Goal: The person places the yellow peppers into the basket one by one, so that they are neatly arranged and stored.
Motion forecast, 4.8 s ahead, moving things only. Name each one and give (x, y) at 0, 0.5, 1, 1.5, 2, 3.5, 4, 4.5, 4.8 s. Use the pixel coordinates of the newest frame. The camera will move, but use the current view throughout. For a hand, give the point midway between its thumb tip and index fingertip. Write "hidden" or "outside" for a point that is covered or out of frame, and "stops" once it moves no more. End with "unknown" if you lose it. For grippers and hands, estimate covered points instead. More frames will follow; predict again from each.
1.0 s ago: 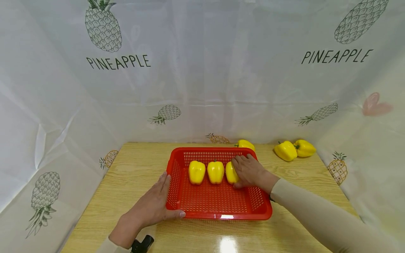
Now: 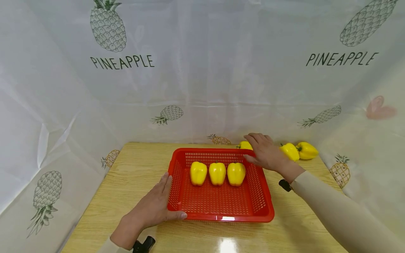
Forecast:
yellow bell pepper: (246, 145) (246, 145) (246, 145) (244, 146) (246, 147) (273, 170) stops
right hand: (247, 148) (260, 145) (253, 148) (249, 151) (251, 151) (277, 173) stops

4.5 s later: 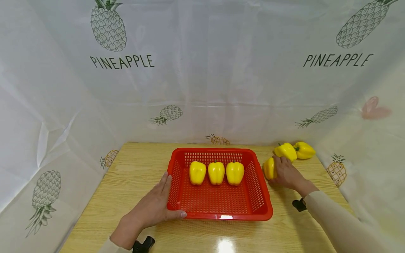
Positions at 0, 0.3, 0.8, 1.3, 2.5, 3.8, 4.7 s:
yellow bell pepper: (270, 169) (270, 168) (271, 165) (269, 160) (249, 156) (209, 174) (199, 189)
right hand: (274, 171) (275, 170) (276, 168) (273, 164) (252, 159) (209, 178) (199, 194)

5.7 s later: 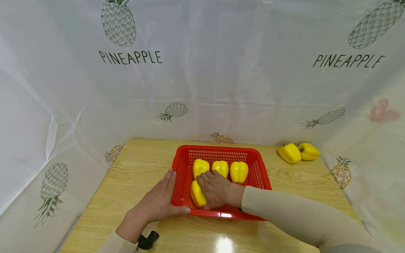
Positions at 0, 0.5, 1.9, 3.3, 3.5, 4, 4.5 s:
right hand: (200, 197) (202, 197) (199, 198) (220, 163) (235, 154) (272, 144) (294, 148)

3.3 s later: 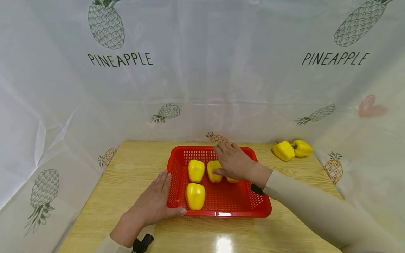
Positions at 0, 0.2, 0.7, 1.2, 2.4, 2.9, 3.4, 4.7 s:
yellow bell pepper: (283, 150) (283, 150) (283, 150) (283, 150) (281, 150) (281, 152) (280, 159) (279, 169)
right hand: (214, 162) (229, 153) (265, 141) (287, 145) (288, 151) (289, 155) (287, 163) (282, 168)

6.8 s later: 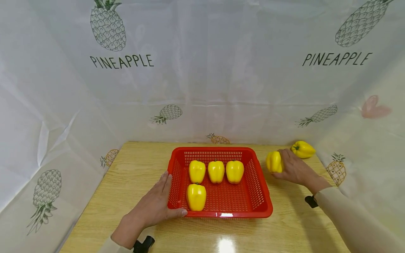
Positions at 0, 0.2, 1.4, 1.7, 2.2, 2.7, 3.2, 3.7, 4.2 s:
yellow bell pepper: (275, 162) (273, 161) (252, 160) (246, 165) (235, 174) (224, 183) (222, 191) stops
right hand: (280, 166) (278, 165) (255, 164) (248, 170) (237, 178) (225, 189) (224, 195) (224, 197) (220, 198)

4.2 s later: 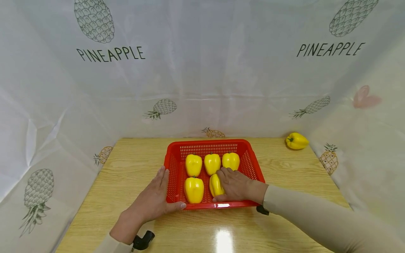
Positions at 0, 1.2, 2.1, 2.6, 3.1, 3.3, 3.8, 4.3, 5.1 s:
right hand: (217, 191) (215, 191) (219, 188) (220, 187) (223, 183) (231, 179) (254, 162) (285, 147) (305, 144)

